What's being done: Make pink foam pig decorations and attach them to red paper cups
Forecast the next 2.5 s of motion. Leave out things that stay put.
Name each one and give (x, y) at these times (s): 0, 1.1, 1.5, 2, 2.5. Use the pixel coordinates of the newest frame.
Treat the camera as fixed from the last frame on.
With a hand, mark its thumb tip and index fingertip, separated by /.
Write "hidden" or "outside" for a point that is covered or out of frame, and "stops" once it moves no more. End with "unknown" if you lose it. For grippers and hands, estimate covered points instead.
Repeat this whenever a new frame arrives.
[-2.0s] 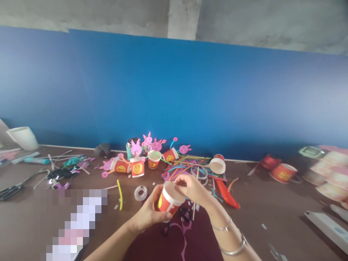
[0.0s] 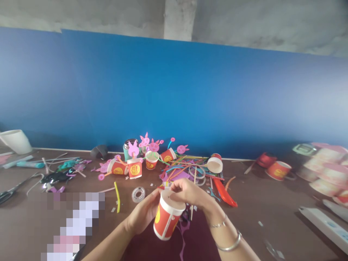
red paper cup: (168, 215) (162, 208) (163, 204) (159, 203) (160, 203)
left hand: (159, 195)/(167, 194) (152, 204)/(165, 190) (162, 210)/(165, 188) (153, 206)/(167, 193) (154, 206)/(167, 188)
right hand: (169, 198)/(171, 198) (166, 194)/(167, 194) (167, 191)/(166, 190) (167, 181)/(167, 191) (166, 182)/(166, 189)

